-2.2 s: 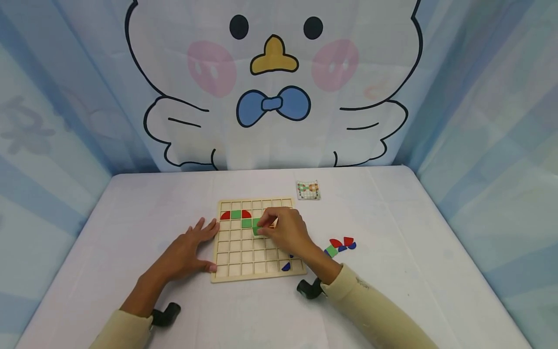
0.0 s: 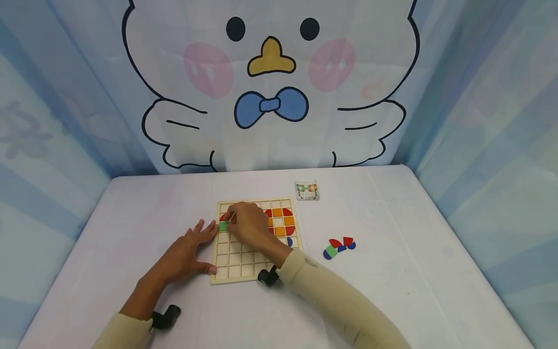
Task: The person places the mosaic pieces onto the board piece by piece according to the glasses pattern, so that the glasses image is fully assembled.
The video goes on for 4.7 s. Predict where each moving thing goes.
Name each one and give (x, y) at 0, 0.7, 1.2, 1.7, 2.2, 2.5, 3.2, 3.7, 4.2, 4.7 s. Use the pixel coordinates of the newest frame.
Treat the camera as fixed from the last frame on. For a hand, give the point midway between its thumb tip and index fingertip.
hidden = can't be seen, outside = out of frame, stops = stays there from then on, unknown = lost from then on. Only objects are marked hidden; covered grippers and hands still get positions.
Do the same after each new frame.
red quarter-circle tile: (335, 243) (335, 243) (335, 243) (335, 243) (335, 243) (335, 243) (335, 242) (333, 241) (314, 238) (296, 240)
right hand: (229, 222) (242, 228) (258, 231) (278, 230) (306, 230) (321, 233) (333, 243) (329, 242) (311, 238) (294, 242)

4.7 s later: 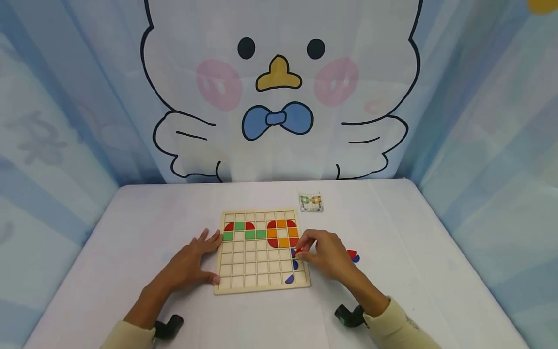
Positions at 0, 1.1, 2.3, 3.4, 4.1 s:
red quarter-circle tile: (300, 250) (241, 248) (228, 246) stops
right hand: (298, 251) (245, 246) (232, 243) (274, 247) (318, 253)

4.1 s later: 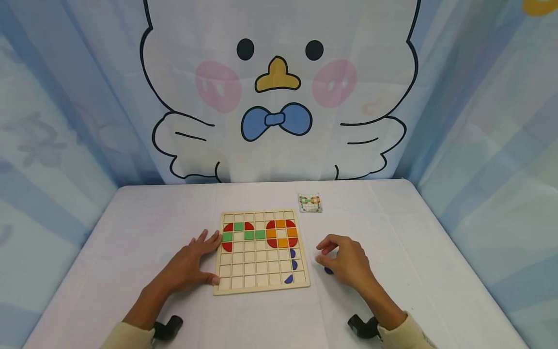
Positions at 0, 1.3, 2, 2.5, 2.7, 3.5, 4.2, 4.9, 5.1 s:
green square tile: hidden (331, 264) (322, 259) (294, 252) (284, 251) (245, 247) (237, 247) stops
right hand: (317, 253) (331, 264) (326, 256) (297, 250) (288, 248) (249, 243) (240, 241) (254, 244) (271, 244)

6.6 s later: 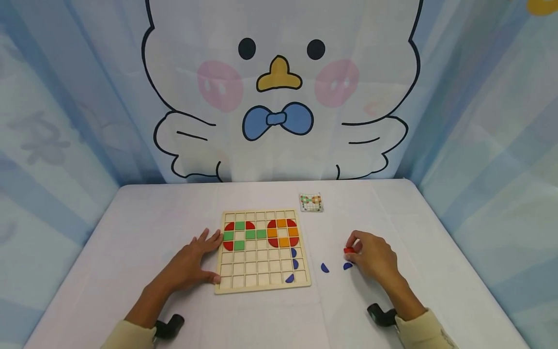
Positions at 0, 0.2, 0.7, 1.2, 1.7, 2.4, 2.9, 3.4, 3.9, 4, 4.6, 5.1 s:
red quarter-circle tile: (349, 250) (344, 250) (312, 248) (280, 249) (256, 245) (250, 244) stops
blue semicircle tile: (324, 268) (324, 268) (324, 268) (324, 268) (324, 268) (324, 268) (324, 268) (324, 268) (322, 266) (320, 266) (284, 259) (251, 255)
right hand: (347, 252) (342, 251) (313, 246) (280, 245) (259, 241) (254, 241) (280, 242) (317, 254) (323, 267) (322, 267) (287, 259) (254, 253)

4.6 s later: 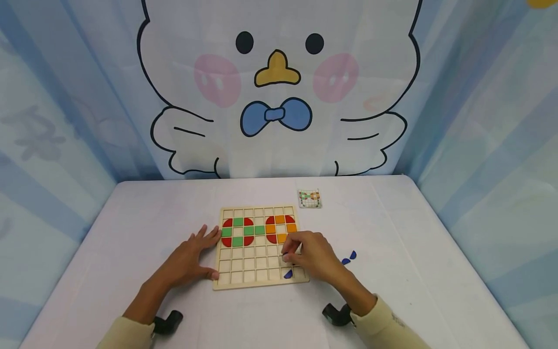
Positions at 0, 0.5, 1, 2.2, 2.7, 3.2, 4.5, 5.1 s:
blue semicircle tile: (282, 256) (250, 252) (231, 250) stops
blue semicircle tile: (345, 261) (345, 261) (345, 261) (345, 261) (345, 261) hidden (338, 262) (302, 259)
right hand: (285, 256) (252, 249) (233, 245) (246, 246) (277, 246) (310, 247) (338, 263) (303, 257)

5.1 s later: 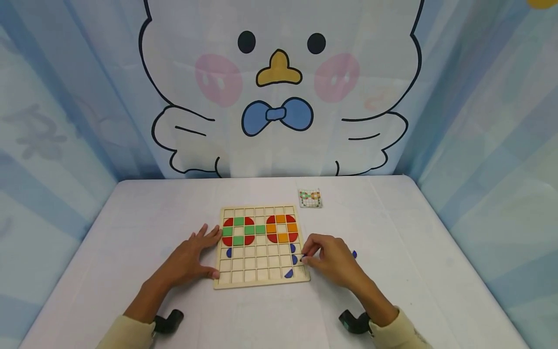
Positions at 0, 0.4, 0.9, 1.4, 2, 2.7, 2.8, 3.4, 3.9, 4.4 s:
blue semicircle tile: (303, 259) (284, 257) (256, 257) (237, 260) (227, 264) stops
right hand: (304, 256) (284, 258) (257, 258) (239, 259) (227, 257) (241, 255) (252, 253) (293, 247) (322, 245) (342, 246)

